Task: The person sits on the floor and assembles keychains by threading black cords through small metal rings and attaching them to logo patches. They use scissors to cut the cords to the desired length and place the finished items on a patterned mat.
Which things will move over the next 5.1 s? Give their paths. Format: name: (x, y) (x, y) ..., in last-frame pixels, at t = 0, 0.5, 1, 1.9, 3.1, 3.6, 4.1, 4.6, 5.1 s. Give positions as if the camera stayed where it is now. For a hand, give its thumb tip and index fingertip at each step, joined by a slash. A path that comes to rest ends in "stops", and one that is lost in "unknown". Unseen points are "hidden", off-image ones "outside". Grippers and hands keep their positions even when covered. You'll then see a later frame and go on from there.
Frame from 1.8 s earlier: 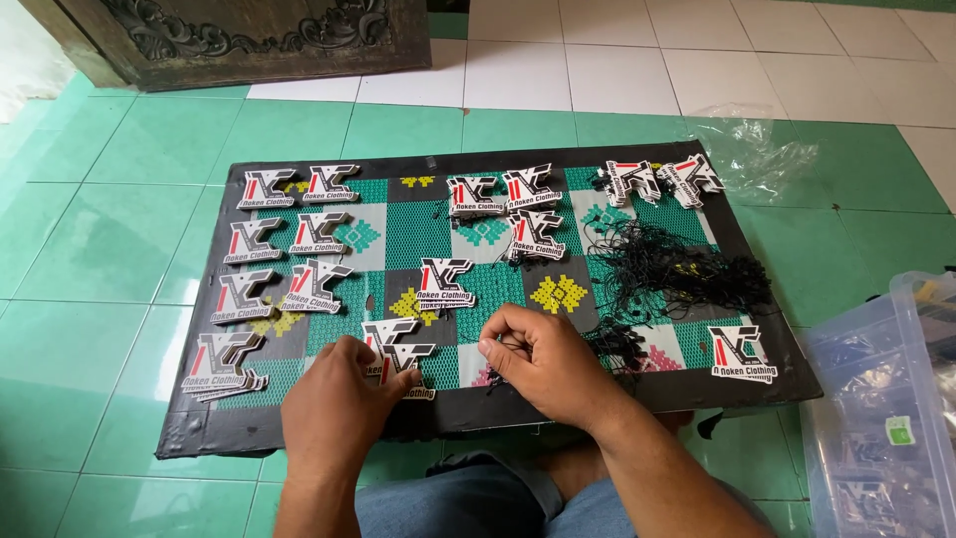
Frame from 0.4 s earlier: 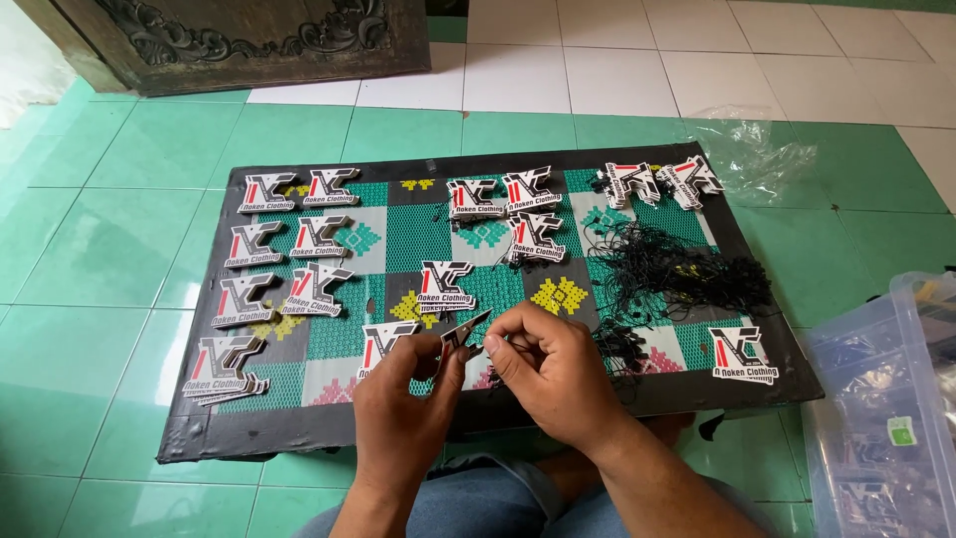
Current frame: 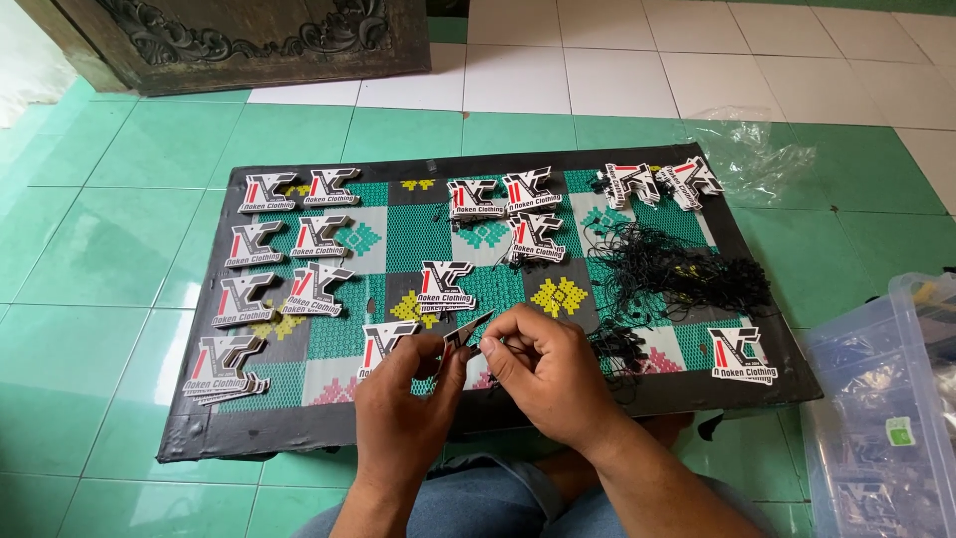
logo tag: (460, 338) (465, 348) (476, 355) (492, 368) (452, 347) (450, 344) (463, 349) (468, 354) (448, 345)
thin black cord: (490, 341) (489, 339) (497, 345) (501, 361) (511, 330) (490, 356) (496, 356) (481, 362) (483, 334)
left hand: (464, 358)/(447, 356) (468, 359)/(455, 358) (473, 370)/(461, 364) (476, 382)/(460, 384) (442, 368)/(427, 366) (445, 367)/(431, 358) (451, 371)/(438, 361) (458, 372)/(444, 368) (441, 367)/(420, 370)
right hand: (483, 342)/(486, 354) (484, 341)/(493, 353) (485, 352)/(475, 315) (494, 362)/(491, 358) (526, 324)/(524, 330) (503, 364)/(500, 369) (488, 367)/(476, 334) (464, 365)/(458, 367) (482, 337)/(480, 350)

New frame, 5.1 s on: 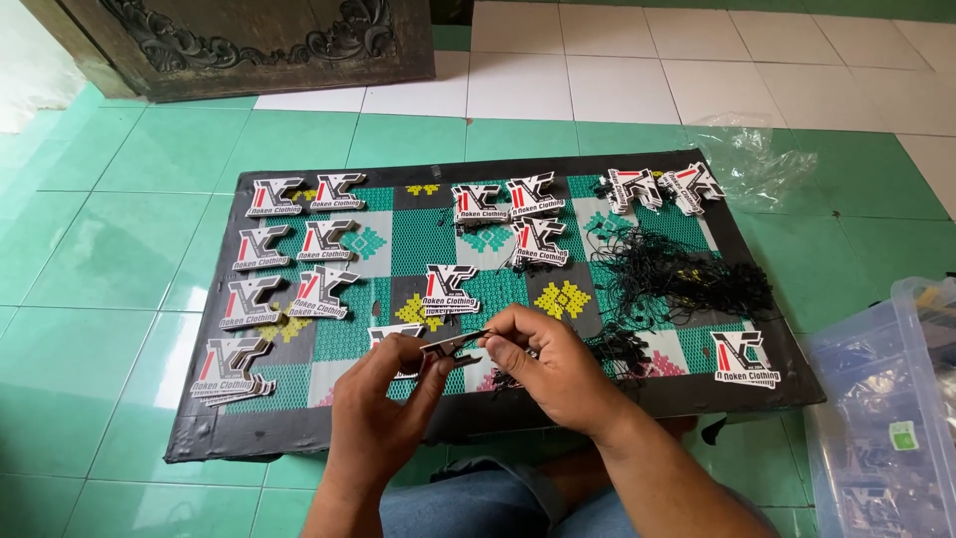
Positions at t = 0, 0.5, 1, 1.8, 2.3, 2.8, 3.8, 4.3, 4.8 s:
logo tag: (453, 347) (444, 338) (452, 350) (482, 377) (470, 373) (465, 377) (469, 375) (444, 349) (455, 393)
thin black cord: (487, 336) (491, 341) (496, 358) (482, 384) (493, 372) (499, 367) (498, 357) (494, 337) (484, 352)
left hand: (445, 369)/(425, 371) (432, 362)/(414, 362) (441, 369)/(432, 362) (470, 390)/(462, 384) (455, 383)/(452, 374) (450, 384)/(440, 382) (456, 384)/(447, 379) (432, 358)/(411, 375) (441, 394)/(437, 391)
right hand: (486, 339)/(484, 352) (506, 340)/(489, 346) (499, 354)/(488, 329) (476, 389)/(475, 393) (488, 374)/(489, 382) (497, 364)/(490, 377) (518, 342)/(534, 370) (513, 337)/(512, 352) (513, 339)/(503, 344)

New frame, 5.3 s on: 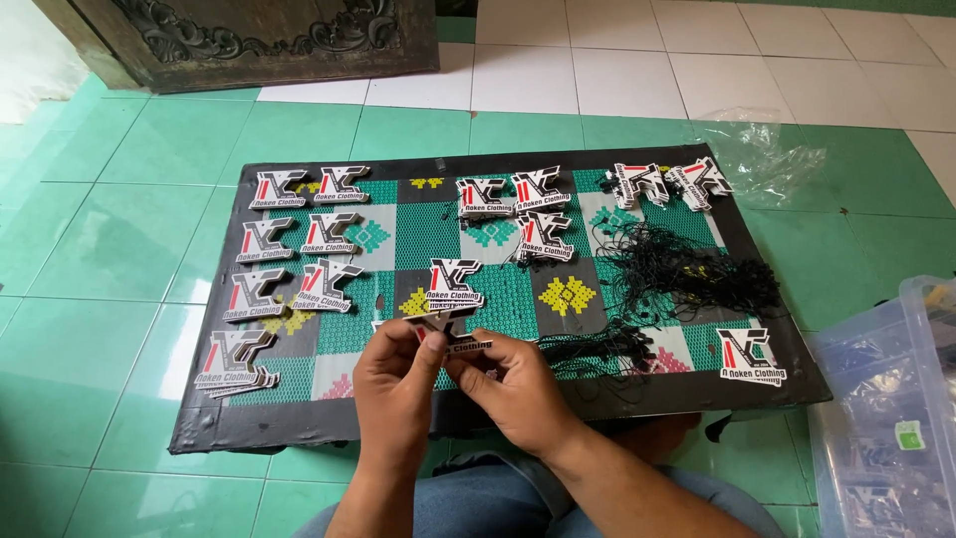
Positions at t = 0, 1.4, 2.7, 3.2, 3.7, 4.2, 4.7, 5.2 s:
logo tag: (450, 332) (454, 276) stops
logo tag: (399, 337) (399, 337) (399, 337) (399, 337) (398, 344) (398, 326) (487, 330) (484, 344)
thin black cord: hidden hidden (603, 252) (581, 297) (530, 333) (512, 323) (500, 338) (499, 338)
left hand: (437, 339)/(431, 345) (479, 362)/(484, 350) (499, 367)/(501, 364) (433, 329)/(406, 309) (403, 353)/(369, 356) (400, 336)/(379, 345) (480, 355)/(467, 352) (484, 352)/(492, 332)
right hand: (444, 362)/(432, 350) (522, 356)/(526, 356) (617, 257)/(621, 251) (595, 284)/(594, 278) (537, 323)/(528, 315) (516, 331)/(505, 307) (506, 339)/(499, 291) (497, 345)/(482, 310)

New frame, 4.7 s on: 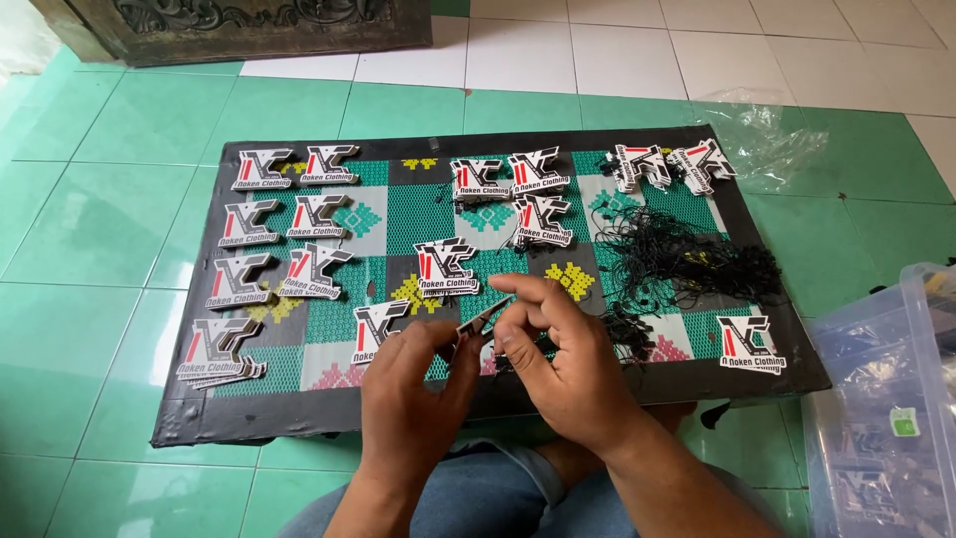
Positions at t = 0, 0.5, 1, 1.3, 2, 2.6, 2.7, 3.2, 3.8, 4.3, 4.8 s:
logo tag: (481, 320) (478, 335) (472, 340) (453, 336) (476, 341) (470, 341) (467, 340) (436, 333) (477, 391) (447, 317) (445, 262)
thin black cord: (494, 329) (493, 328) (488, 328) (491, 319) (487, 338) (484, 332) (485, 331) (480, 319) (506, 345) (494, 342) hidden
left hand: (474, 345)/(459, 342) (477, 343)/(486, 322) (475, 342)/(475, 330) (456, 335)/(457, 327) (468, 341)/(473, 339) (467, 344)/(465, 338) (465, 342)/(462, 336) (440, 336)/(434, 330) (461, 391)/(457, 383) (429, 312)/(428, 305) (427, 259)/(410, 226)
right hand: (501, 329)/(494, 279) (491, 336)/(475, 299) (494, 330)/(487, 324) (498, 328)/(490, 318) (487, 344)/(472, 328) (494, 333)/(485, 326) (499, 328)/(492, 324) (516, 317)/(511, 314) (528, 324)/(525, 322) (450, 348)/(445, 343) (541, 286)/(534, 273)

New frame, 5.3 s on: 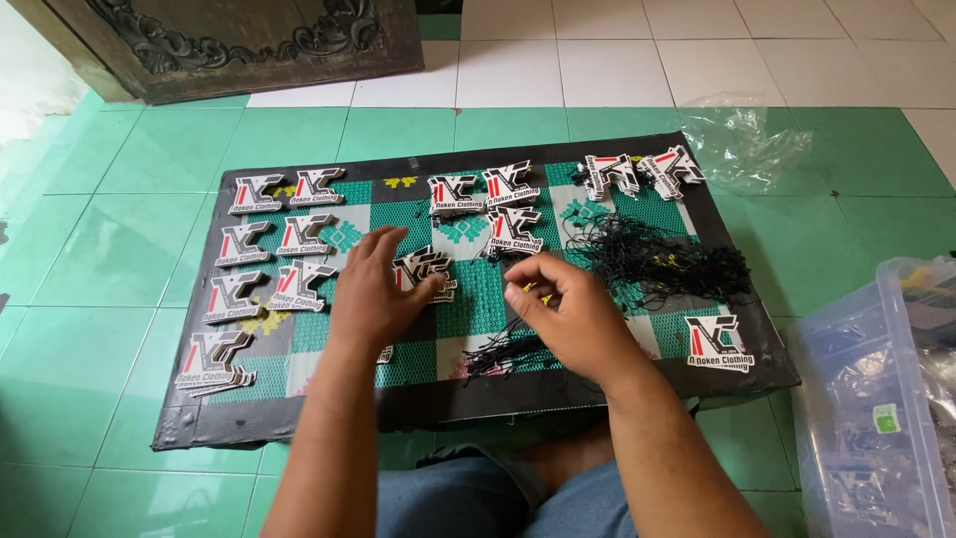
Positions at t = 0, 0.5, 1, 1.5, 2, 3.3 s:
logo tag: (426, 271) (428, 279) (424, 288) stops
left hand: (439, 282)/(407, 232) (427, 308)/(425, 249) (418, 318)/(427, 262) (422, 319)/(428, 266) (424, 320)/(428, 269) (461, 398)/(461, 377)
right hand: (515, 290)/(506, 279) (470, 318)/(456, 282) (443, 325)/(432, 282) (442, 328)/(430, 274) (440, 330)/(427, 272) (488, 354)/(480, 350)

